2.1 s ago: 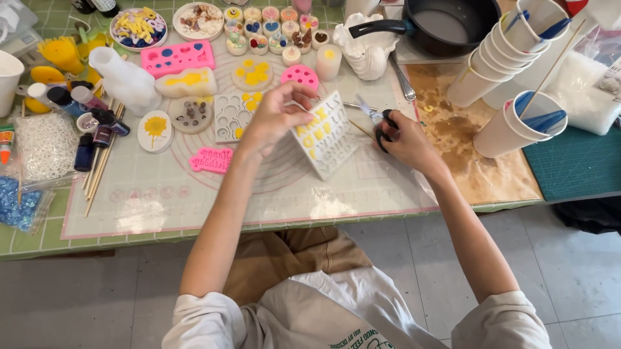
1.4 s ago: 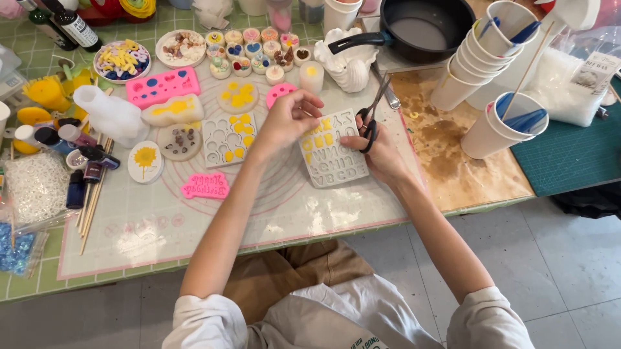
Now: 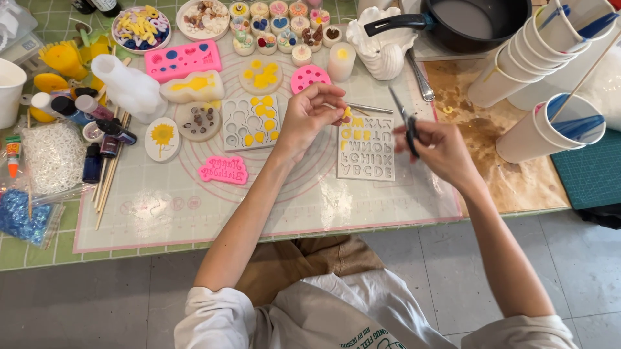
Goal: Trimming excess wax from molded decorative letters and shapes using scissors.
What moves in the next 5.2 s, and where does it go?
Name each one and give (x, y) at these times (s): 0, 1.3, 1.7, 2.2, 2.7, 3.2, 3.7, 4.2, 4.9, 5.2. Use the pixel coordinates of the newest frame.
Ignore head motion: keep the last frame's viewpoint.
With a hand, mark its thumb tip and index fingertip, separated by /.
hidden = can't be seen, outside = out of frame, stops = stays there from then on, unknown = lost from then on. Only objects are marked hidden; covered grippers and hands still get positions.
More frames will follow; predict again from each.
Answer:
black-handled scissors: (408, 126) (424, 166) (430, 168) (460, 149) (423, 144) (411, 148) (397, 149) (397, 149) (409, 151) (451, 127)
yellow wax letter X: (347, 112) (407, 121) (412, 122) (404, 115) (380, 110) (368, 101) (372, 104) (373, 105) (377, 110) (407, 135)
left hand: (341, 111)/(342, 95) (401, 119)/(407, 103) (407, 120)/(413, 105) (398, 114)/(414, 91) (374, 108)/(378, 91) (358, 97)/(357, 82) (363, 101)/(359, 86) (365, 104)/(361, 89) (368, 105)/(366, 91) (400, 129)/(400, 113)
right hand: (403, 139)/(396, 133) (418, 180)/(430, 198) (425, 180)/(435, 204) (452, 151)/(443, 180) (419, 161)/(417, 166) (409, 160)/(400, 156) (391, 164)/(396, 177) (391, 165)/(396, 175) (407, 169)/(412, 175) (417, 146)/(430, 145)

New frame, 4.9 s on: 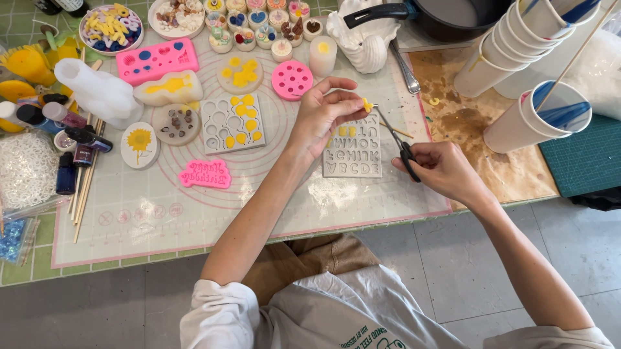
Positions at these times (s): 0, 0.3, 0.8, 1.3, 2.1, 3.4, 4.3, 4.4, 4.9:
black-handled scissors: (401, 145) (442, 120) (445, 133) (436, 119) (368, 95) (426, 141) (453, 144) (454, 144) (467, 152)
yellow wax letter X: (367, 105) (398, 130) (413, 141) hidden hidden hidden hidden hidden hidden
yellow wax letter W: hidden hidden (339, 118) (339, 118) (347, 116) (397, 100) (462, 99) (461, 99) (460, 111)
yellow wax letter V: hidden (328, 118) (328, 118) (328, 118) (335, 115) hidden (341, 111) stops
left hand: (357, 100)/(354, 85) (391, 124)/(390, 107) (408, 134)/(411, 120) (328, 95)/(333, 91) (332, 120)/(332, 104) (387, 99)/(390, 104) (451, 102)/(454, 106) (451, 102)/(453, 107) (452, 110)/(449, 116)
right hand: (399, 164)/(405, 169) (409, 141)/(422, 139) (419, 150)/(431, 146) (419, 139)/(439, 131) (357, 124)/(368, 107) (421, 153)/(412, 159) (448, 149)/(444, 173) (446, 150)/(448, 175) (467, 165)/(474, 187)

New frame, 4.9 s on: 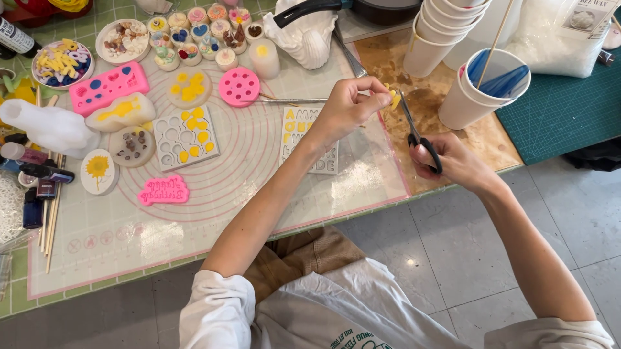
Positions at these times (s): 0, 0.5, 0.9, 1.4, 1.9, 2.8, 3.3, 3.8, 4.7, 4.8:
black-handled scissors: (415, 136) (419, 139) (426, 148) (422, 150) (419, 147) (418, 149) (419, 137) (381, 127) (312, 88) (312, 84)
yellow wax letter W: (394, 98) (394, 96) (392, 111) (387, 114) (382, 109) (385, 111) (362, 98) (315, 101) hidden hidden
left hand: (388, 98)/(388, 104) (389, 94)/(391, 97) (391, 105)/(385, 110) (389, 109)/(382, 114) (384, 103)/(377, 110) (385, 103)/(381, 113) (361, 92)/(361, 101) (308, 91)/(315, 93) (291, 126)/(287, 114) (291, 123)/(288, 111)
right hand: (415, 148)/(430, 168) (415, 150)/(433, 170) (422, 162)/(435, 174) (416, 168)/(440, 179) (416, 165)/(434, 178) (412, 167)/(435, 180) (410, 151)/(416, 164) (371, 137)/(375, 153) (316, 110)/(319, 97) (311, 113)/(322, 96)

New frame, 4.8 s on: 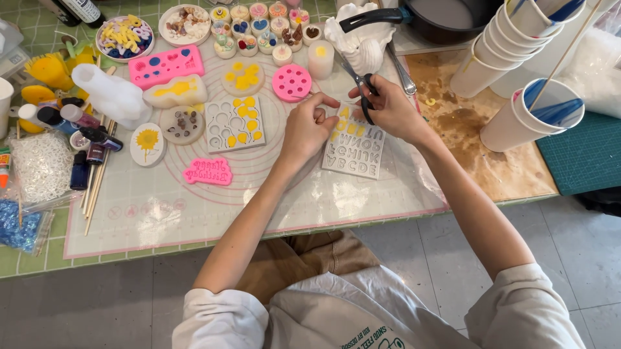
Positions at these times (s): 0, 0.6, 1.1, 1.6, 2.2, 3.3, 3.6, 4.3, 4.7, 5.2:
black-handled scissors: (361, 85) (368, 83) (366, 90) (354, 94) (378, 85) (370, 142) (376, 144) (403, 142) (429, 145) (464, 146)
yellow wax letter V: (344, 111) (343, 110) (335, 104) (331, 109) (338, 105) (359, 91) (358, 91) (386, 98) (416, 98) (451, 96)
left hand: (335, 121)/(333, 109) (345, 119)/(341, 107) (329, 106)/(334, 106) (325, 112)/(326, 115) (338, 102)/(338, 105) (353, 88)/(354, 96) (352, 88)/(353, 96) (383, 90)/(378, 98) (409, 91)/(405, 98) (443, 90)/(439, 97)
right hand: (354, 113)/(369, 99) (355, 113)/(361, 94) (346, 112)/(359, 102) (337, 116)/(350, 113) (361, 100)/(366, 103) (364, 155)/(369, 170) (370, 158)/(374, 170) (395, 159)/(404, 175) (421, 161)/(428, 177) (459, 152)/(449, 161)

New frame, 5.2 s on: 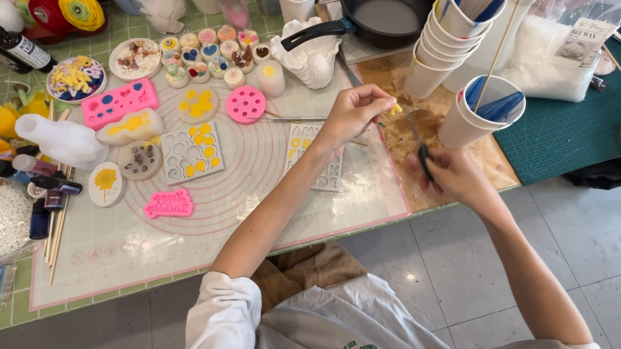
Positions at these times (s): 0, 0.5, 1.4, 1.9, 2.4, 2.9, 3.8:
black-handled scissors: (422, 151) (425, 108) (428, 111) (403, 144) (406, 150) (406, 151) (399, 148)
yellow wax letter V: (396, 108) (402, 106) (395, 110) (383, 103) stops
left hand: (392, 101)/(391, 107) (392, 103)/(397, 103) (390, 103)/(393, 109) (375, 98)/(376, 108) (380, 103)/(380, 109) (380, 102)/(381, 109) (382, 102)/(386, 104)
right hand: (418, 158)/(411, 167) (400, 119)/(398, 104) (405, 116)/(401, 134) (391, 164)/(407, 177) (396, 167)/(414, 181) (396, 168)/(414, 183) (385, 165)/(413, 183)

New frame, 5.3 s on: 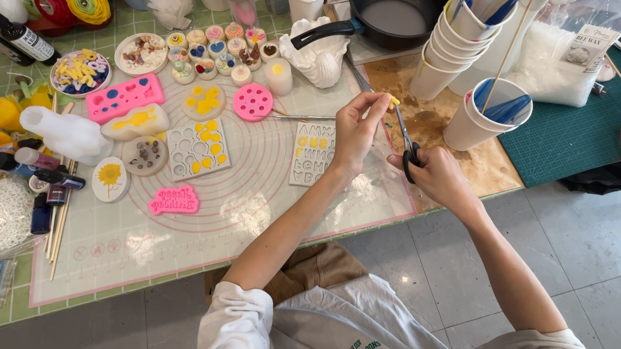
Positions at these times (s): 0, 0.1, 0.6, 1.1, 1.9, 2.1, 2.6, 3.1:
black-handled scissors: (408, 143) (412, 141) (398, 131) (331, 109) (334, 104) (335, 104) (336, 104) (337, 99)
gray silicone alphabet mold: (318, 153) (318, 153) (318, 153) (321, 154) (323, 156) (324, 155) (325, 154) (331, 156)
yellow wax letter V: (394, 100) (390, 99) (315, 106) hidden hidden hidden hidden hidden
yellow wax letter Q: (302, 141) (302, 141) (302, 140) (303, 139) (305, 140) (302, 134) (282, 136) hidden
left hand: (385, 99)/(391, 101) (381, 96)/(388, 99) (306, 95)/(314, 95) (298, 138)/(298, 138) (311, 144)/(306, 141) (301, 137)/(302, 135) (280, 132)/(286, 132) (323, 143)/(316, 142)
right hand: (391, 160)/(421, 182) (396, 156)/(424, 179) (384, 145)/(381, 142) (329, 124)/(336, 113) (324, 132)/(314, 115) (324, 129)/(319, 116) (329, 131)/(327, 118) (335, 126)/(329, 117)

